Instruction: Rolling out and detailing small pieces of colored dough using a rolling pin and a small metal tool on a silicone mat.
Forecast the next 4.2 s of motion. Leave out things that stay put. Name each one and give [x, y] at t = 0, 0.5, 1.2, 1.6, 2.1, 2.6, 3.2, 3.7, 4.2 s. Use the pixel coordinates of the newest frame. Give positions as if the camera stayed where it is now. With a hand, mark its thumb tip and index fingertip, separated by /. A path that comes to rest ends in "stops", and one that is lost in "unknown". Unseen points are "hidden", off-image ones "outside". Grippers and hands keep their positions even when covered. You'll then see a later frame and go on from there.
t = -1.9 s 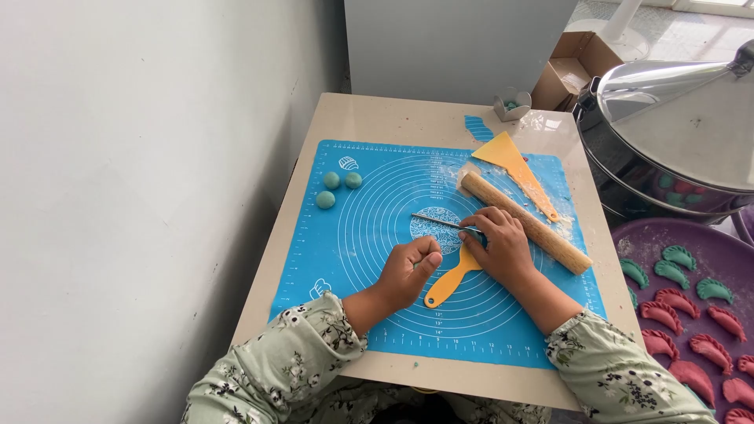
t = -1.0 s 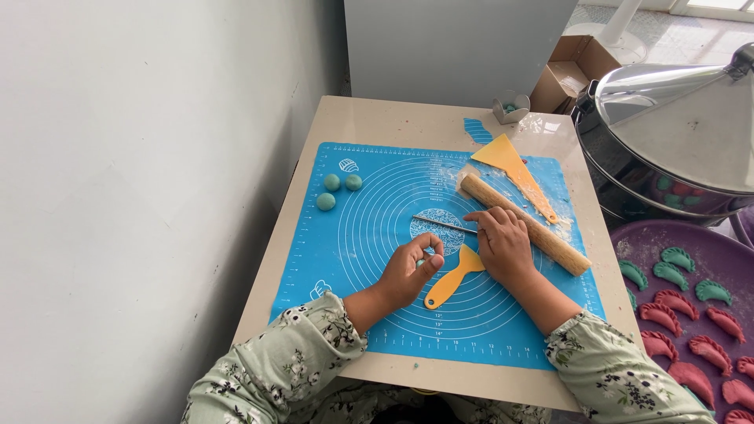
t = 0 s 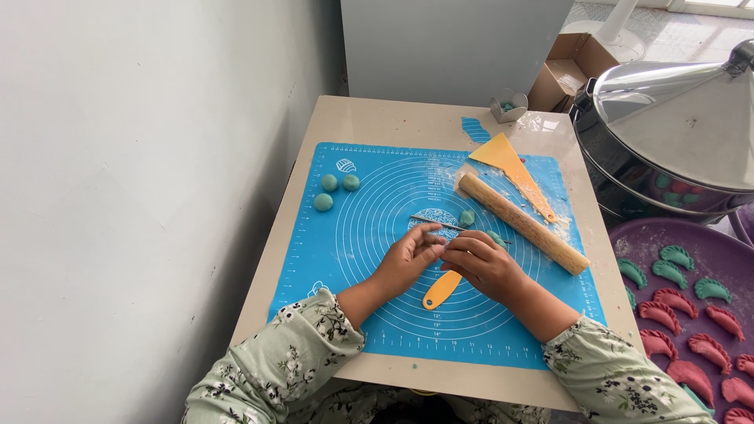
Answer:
green dough ball: [446, 249] [453, 252] [452, 261] [448, 257] [454, 258] [458, 269] [453, 271] [449, 269] [420, 264]
left hand: [440, 247]/[441, 224] [447, 253]/[453, 241] [453, 265]/[455, 256] [448, 256]/[455, 250] [454, 263]/[457, 254] [463, 279]/[467, 259] [458, 267]/[467, 264] [448, 261]/[457, 267] [444, 252]/[434, 274]
right hand: [446, 262]/[438, 256] [443, 263]/[442, 238] [449, 290]/[439, 239] [432, 271]/[435, 235] [442, 269]/[439, 237] [463, 294]/[437, 247] [457, 297]/[430, 246] [433, 292]/[466, 250] [433, 277]/[442, 230]

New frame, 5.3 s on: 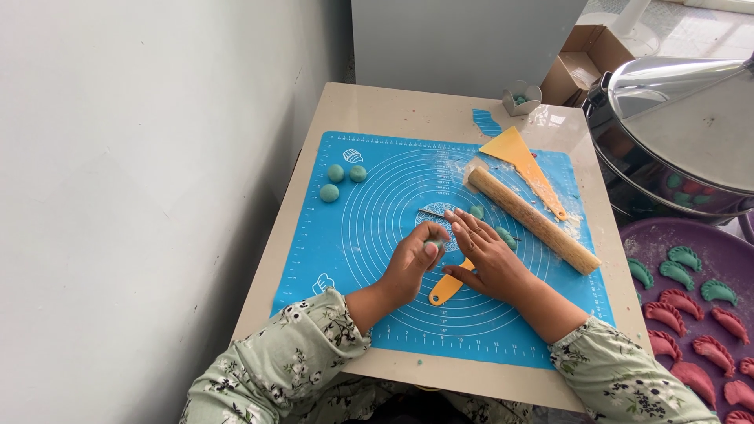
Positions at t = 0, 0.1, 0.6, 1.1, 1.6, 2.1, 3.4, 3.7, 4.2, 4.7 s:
green dough ball: [436, 245] [437, 239] [448, 254] [460, 260] [463, 264] [455, 264] [447, 254] [449, 255] [453, 251] [455, 255]
left hand: [432, 244]/[449, 243] [436, 248]/[445, 216] [460, 278]/[448, 211] [461, 257]/[465, 249] [454, 246]/[462, 247] [448, 248]/[448, 230] [462, 267]/[454, 215] [461, 266]/[457, 217] [467, 268]/[459, 219] [463, 262]/[465, 251]
right hand: [442, 270]/[447, 223] [444, 274]/[450, 228] [450, 259]/[444, 245] [457, 259]/[455, 255] [454, 260]/[453, 255] [448, 271]/[445, 254] [451, 267]/[456, 252] [449, 263]/[450, 244] [459, 256]/[458, 250] [453, 260]/[460, 243]

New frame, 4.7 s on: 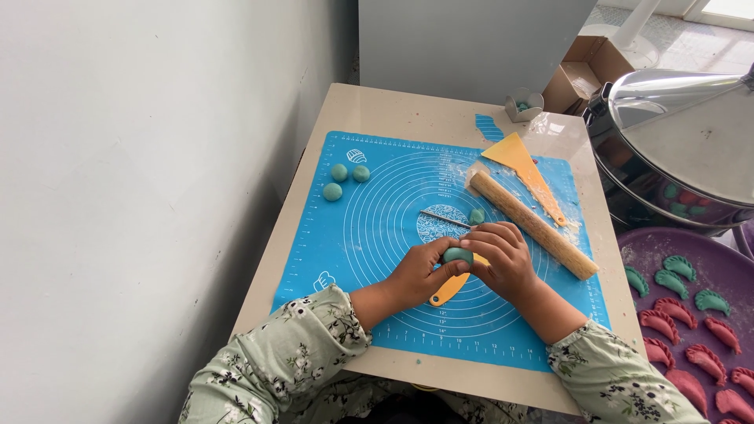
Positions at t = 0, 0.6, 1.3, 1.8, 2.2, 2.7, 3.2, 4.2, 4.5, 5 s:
left hand: [465, 263]/[467, 253] [471, 266]/[471, 240] [460, 261]/[469, 244] [474, 270]/[479, 260] [461, 255]/[467, 240] [457, 263]/[466, 251] [462, 255]/[465, 266] [465, 255]/[461, 273] [474, 284]/[467, 273] [471, 278]/[460, 264]
right hand: [455, 261]/[462, 245] [454, 264]/[453, 230] [446, 270]/[451, 231] [464, 266]/[460, 241] [459, 277]/[454, 228] [448, 280]/[452, 239] [445, 284]/[454, 245] [443, 282]/[448, 246] [450, 279]/[454, 253] [457, 269]/[463, 241]

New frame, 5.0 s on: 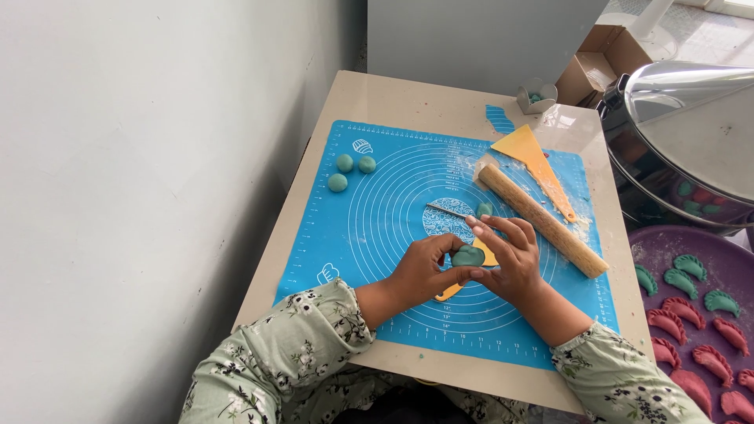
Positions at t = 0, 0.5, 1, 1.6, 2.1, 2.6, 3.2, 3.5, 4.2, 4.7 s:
green dough ball: [468, 256] [472, 258] [469, 254] [463, 247] [467, 258] [468, 262] [446, 230] [478, 198] hidden hidden
left hand: [478, 274]/[467, 260] [478, 272]/[466, 264] [470, 245]/[471, 256] [472, 257]/[469, 236] [470, 251]/[463, 263] [482, 266]/[477, 267] [470, 228]/[468, 229] [476, 175]/[503, 195] [485, 171]/[517, 142] [433, 158]/[498, 132]
right hand: [463, 264]/[471, 236] [472, 255]/[472, 252] [459, 254]/[472, 244] [457, 260]/[464, 229] [452, 280]/[464, 243] [449, 285]/[467, 244] [492, 298]/[485, 228] [511, 261]/[508, 176] [529, 244]/[543, 107] [514, 280]/[569, 146]

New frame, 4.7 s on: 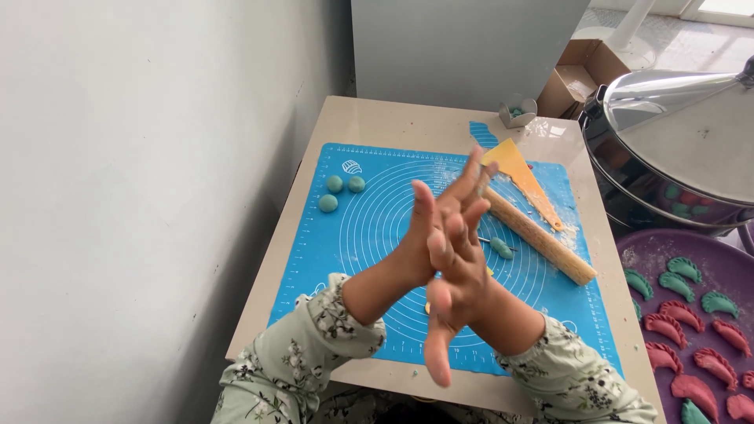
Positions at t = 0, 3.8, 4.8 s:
left hand: [418, 177]/[481, 149] [485, 225]/[580, 211] [481, 205]/[541, 213]
right hand: [501, 292]/[542, 163] [338, 383]/[293, 323] [491, 317]/[491, 215]

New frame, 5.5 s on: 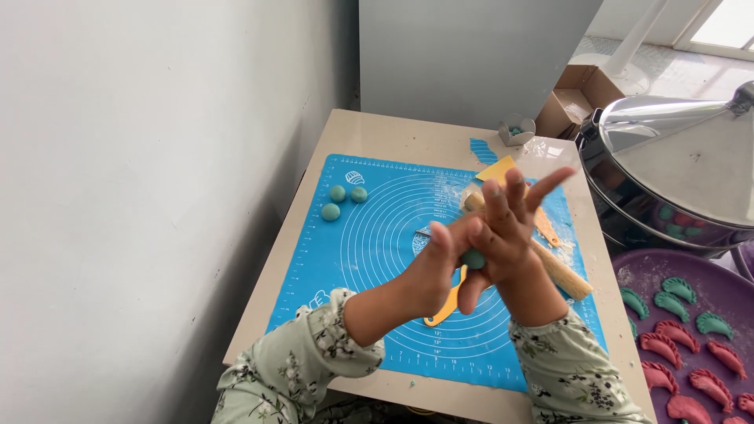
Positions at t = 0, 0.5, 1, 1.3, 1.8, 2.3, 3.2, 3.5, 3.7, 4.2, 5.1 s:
green dough ball: [474, 258] [486, 263] [487, 262] [487, 262] hidden hidden [399, 206] [334, 217] [322, 225] [323, 228] [323, 231]
left hand: [439, 226]/[504, 195] [414, 260]/[507, 218] [416, 224]/[477, 192] [436, 239]/[516, 217] [456, 233]/[532, 224] [414, 195]/[464, 200] [406, 217]/[410, 201] [342, 225]/[335, 206] [332, 233]/[322, 216] [335, 241]/[322, 225] [338, 233]/[325, 225]
right hand: [462, 345]/[443, 249] [454, 306]/[440, 227] [471, 352]/[442, 239] [481, 319]/[459, 213] [473, 326]/[443, 217] [443, 341]/[409, 246] [467, 252]/[463, 214] [457, 280]/[448, 265] [461, 277]/[451, 262] [464, 271]/[455, 257] [472, 252]/[468, 234]

